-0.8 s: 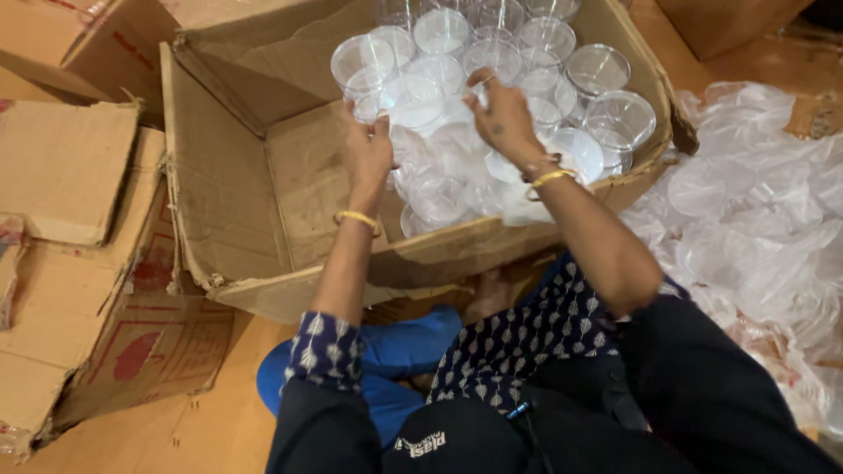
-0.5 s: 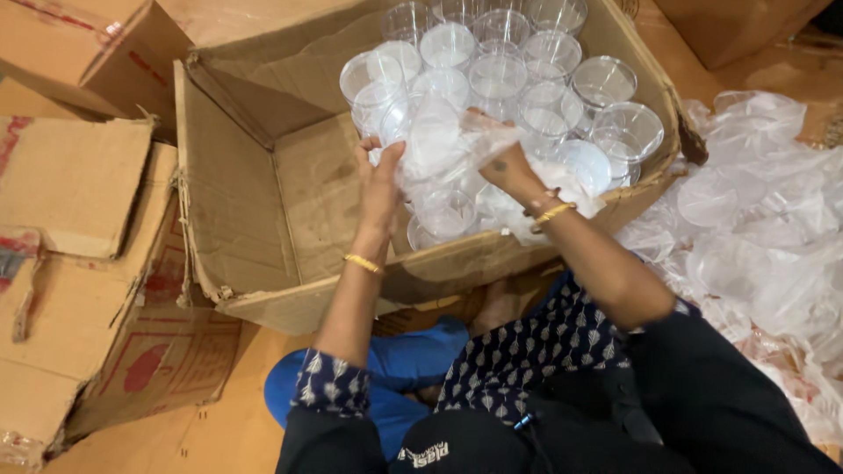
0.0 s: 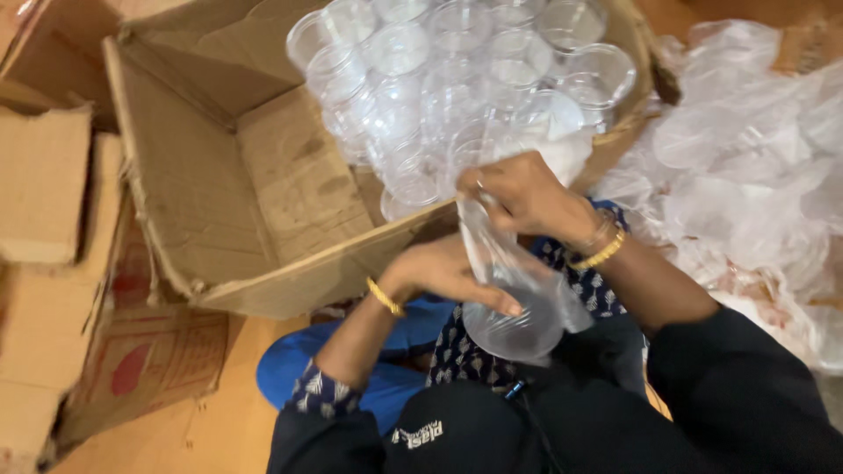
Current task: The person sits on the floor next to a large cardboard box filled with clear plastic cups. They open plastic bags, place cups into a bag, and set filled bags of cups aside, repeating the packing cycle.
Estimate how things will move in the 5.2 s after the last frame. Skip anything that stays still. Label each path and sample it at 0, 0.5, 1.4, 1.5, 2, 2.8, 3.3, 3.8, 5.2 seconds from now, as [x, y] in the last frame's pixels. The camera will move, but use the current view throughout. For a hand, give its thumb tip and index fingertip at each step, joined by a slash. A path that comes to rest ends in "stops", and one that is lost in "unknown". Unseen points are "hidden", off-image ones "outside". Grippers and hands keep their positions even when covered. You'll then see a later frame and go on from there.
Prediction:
thin clear plastic bag: [516, 274] [750, 168] hidden hidden hidden hidden hidden hidden hidden
thin clear plastic bag: hidden hidden [536, 267] [539, 269] [532, 282] [503, 267] [500, 280] [457, 189] hidden
left hand: [503, 302]/[527, 269] [544, 264]/[555, 251] [518, 236]/[507, 223] [520, 240]/[508, 226] [509, 265]/[508, 263] [471, 245]/[477, 240] [454, 231]/[464, 235] [356, 173]/[341, 152] [498, 236]/[508, 215]
right hand: [490, 197]/[472, 187] [778, 141]/[820, 109] [535, 223]/[540, 213] [528, 226]/[537, 220] [521, 217]/[516, 226] [509, 222]/[505, 226] [507, 214]/[496, 227] [475, 131]/[489, 132] [708, 176]/[726, 158]

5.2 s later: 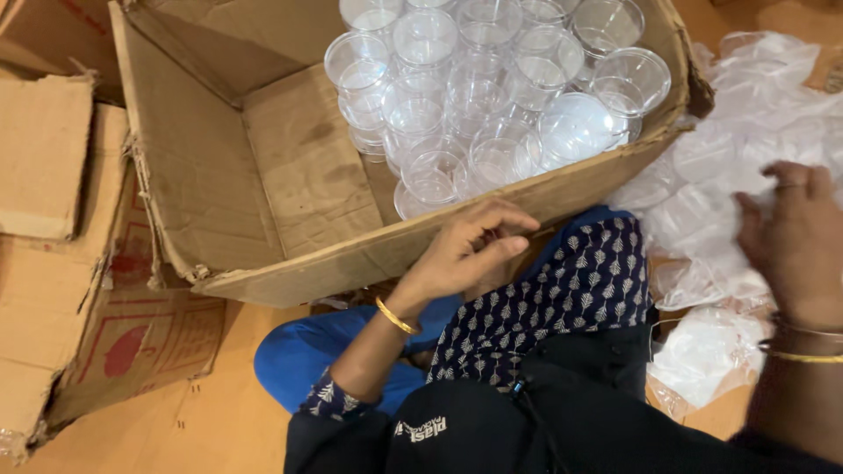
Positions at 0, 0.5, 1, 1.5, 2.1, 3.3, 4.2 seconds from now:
thin clear plastic bag: hidden [518, 280] [523, 290] [506, 295] [512, 292] [445, 174] [479, 208]
clear plastic cup: [436, 172] [436, 172] [436, 172] [436, 172] [436, 172] [436, 172] [409, 151]
left hand: [520, 245]/[531, 223] [495, 252]/[494, 245] [497, 249]/[492, 246] [460, 271]/[464, 273] [464, 270]/[468, 273] [425, 190]/[403, 177] [373, 146]/[366, 136]
right hand: [735, 195]/[757, 179] [523, 243]/[531, 234] [521, 242]/[537, 232] [523, 235]/[513, 249] [508, 234]/[493, 243] [481, 162]/[480, 157] [526, 179]/[531, 165]

